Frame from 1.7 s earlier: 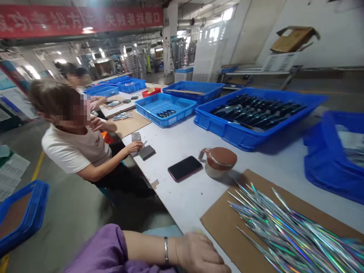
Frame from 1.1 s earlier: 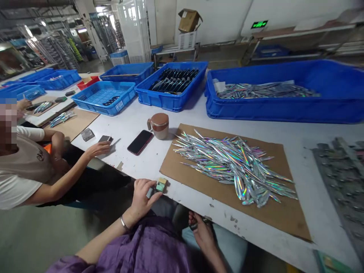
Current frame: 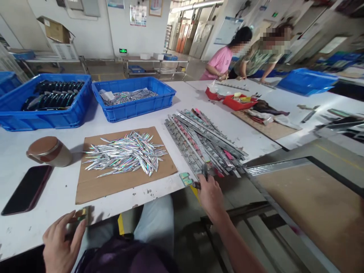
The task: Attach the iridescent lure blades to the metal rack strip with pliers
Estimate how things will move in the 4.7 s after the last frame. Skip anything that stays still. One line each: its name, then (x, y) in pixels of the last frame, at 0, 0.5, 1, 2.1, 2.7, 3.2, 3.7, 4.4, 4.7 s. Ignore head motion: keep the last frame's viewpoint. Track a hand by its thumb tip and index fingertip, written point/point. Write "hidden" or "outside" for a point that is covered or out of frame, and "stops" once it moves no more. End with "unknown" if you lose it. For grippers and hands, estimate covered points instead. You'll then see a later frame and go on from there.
L-shaped metal socket wrench: (204, 177) (219, 184) (198, 208) (147, 230) (148, 224) (149, 220) (164, 218) (189, 198) (183, 193)
metal rack strip with clips: (191, 147) (191, 159) (145, 191) (141, 200) (151, 203) (147, 197) stops
left hand: (83, 221)/(77, 214) (98, 194)/(99, 190) (129, 188)/(130, 180) (142, 197)/(141, 194) (152, 210)/(146, 198) (108, 174)/(109, 175) unknown
right hand: (202, 185)/(197, 177) (207, 179)/(206, 172) (208, 200)/(196, 201) (142, 214)/(139, 219) unknown

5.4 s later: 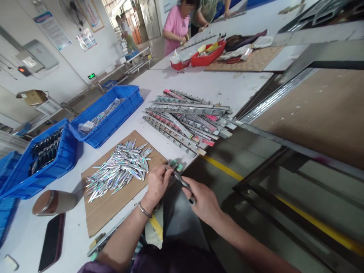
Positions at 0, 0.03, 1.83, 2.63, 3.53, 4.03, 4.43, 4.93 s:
L-shaped metal socket wrench: (185, 187) (182, 186) (191, 201) (176, 197) (180, 194) (180, 195) (177, 193) (180, 191)
iridescent lure blade: hidden hidden (130, 181) (147, 176) (158, 178) stops
left hand: (171, 169)/(172, 172) (172, 169)/(172, 172) (136, 181)/(132, 180) (154, 175)/(155, 175) (164, 179)/(166, 180) (165, 180)/(166, 181) (165, 181)/(166, 182) (148, 178)/(151, 175)
right hand: (185, 185)/(179, 180) (186, 187)/(178, 180) (183, 204)/(186, 195) (179, 190)/(176, 194) (179, 192)/(175, 192) (180, 191)/(176, 191) (184, 197)/(173, 190) (177, 193)/(176, 188)

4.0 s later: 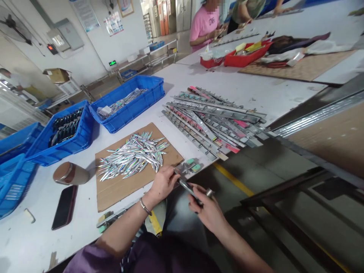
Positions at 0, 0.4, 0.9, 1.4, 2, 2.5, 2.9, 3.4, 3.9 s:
L-shaped metal socket wrench: (192, 193) (188, 190) (193, 189) (189, 188) (190, 187) (190, 205) (186, 203) (178, 195) (179, 201)
iridescent lure blade: hidden hidden hidden hidden (109, 156) (157, 171) (161, 174) (168, 174) (165, 174)
left hand: (179, 175)/(180, 176) (178, 176)/(179, 177) (160, 170)/(163, 167) (146, 161)/(148, 161) (114, 164)/(118, 166) (161, 172)/(162, 175) (165, 174)/(166, 178) (170, 177)/(171, 179) (168, 176)/(168, 178)
right hand: (193, 188)/(188, 188) (195, 195)/(185, 186) (190, 189)/(188, 185) (187, 188)/(186, 184) (185, 188)/(184, 183) (189, 200)/(187, 195) (187, 198)/(183, 196) (180, 201)/(176, 191) (182, 200)/(177, 194)

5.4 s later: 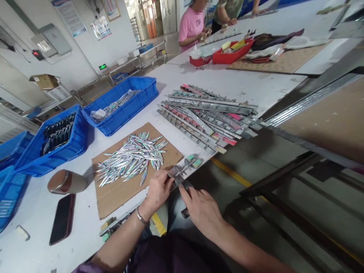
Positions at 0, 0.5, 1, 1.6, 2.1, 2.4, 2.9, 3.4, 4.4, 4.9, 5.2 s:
L-shaped metal socket wrench: (184, 190) (188, 195) (189, 202) (171, 203) (176, 206) (173, 200) (176, 206) (180, 202) (182, 204) (175, 202) (174, 197)
iridescent lure blade: hidden hidden (142, 174) (154, 179) (157, 180) (157, 180) (156, 181) (160, 183) (162, 183) stops
left hand: (173, 178)/(173, 179) (171, 181)/(174, 180) (141, 181)/(140, 182) (159, 181)/(160, 182) (161, 182)/(163, 184) (162, 182)/(163, 184) (161, 183)/(162, 184) (164, 184)/(165, 185) (165, 186)/(166, 188) stops
right hand: (187, 198)/(180, 190) (188, 192)/(185, 192) (188, 200)/(186, 193) (172, 211)/(168, 200) (174, 208)/(172, 197) (176, 208)/(172, 197) (177, 200)/(174, 199) (183, 197)/(170, 200) (177, 205)/(176, 200) (183, 208)/(171, 202) (182, 208)/(170, 199)

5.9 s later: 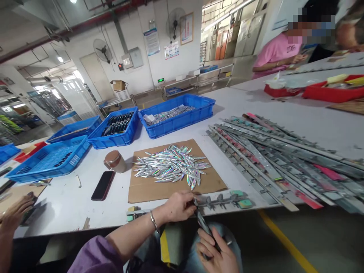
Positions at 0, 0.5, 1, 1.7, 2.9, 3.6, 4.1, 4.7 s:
L-shaped metal socket wrench: (205, 228) (205, 234) (205, 240) (189, 224) (198, 228) (202, 228) (199, 229) (198, 236)
iridescent lure blade: hidden hidden (168, 177) (178, 189) (185, 198) (186, 199) (187, 202) (185, 198)
left hand: (194, 207)/(201, 204) (163, 171)/(162, 171) (169, 175)/(175, 178) (184, 195)/(184, 197) (189, 202)/(189, 204) (190, 203)/(190, 204) (191, 206)/(191, 207) (166, 178)/(165, 179)

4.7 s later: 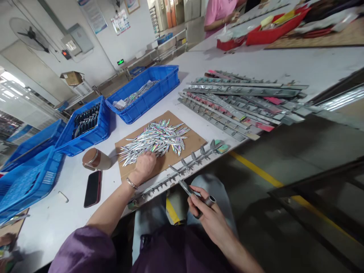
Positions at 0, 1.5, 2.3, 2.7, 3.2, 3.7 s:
L-shaped metal socket wrench: (194, 195) (180, 198) (181, 194) (177, 189) (180, 195) (186, 203)
iridescent lure blade: (149, 152) (162, 171) (166, 174) stops
left hand: (153, 159)/(153, 160) (166, 175)/(168, 175) (170, 177)/(172, 178) (170, 178)/(171, 178) (166, 181)/(171, 174) (157, 182)/(161, 175)
right hand: (192, 194)/(190, 190) (178, 200)/(177, 190) (183, 191)/(178, 194) (184, 198)/(175, 190) (184, 191)/(187, 203) (182, 205)/(182, 198)

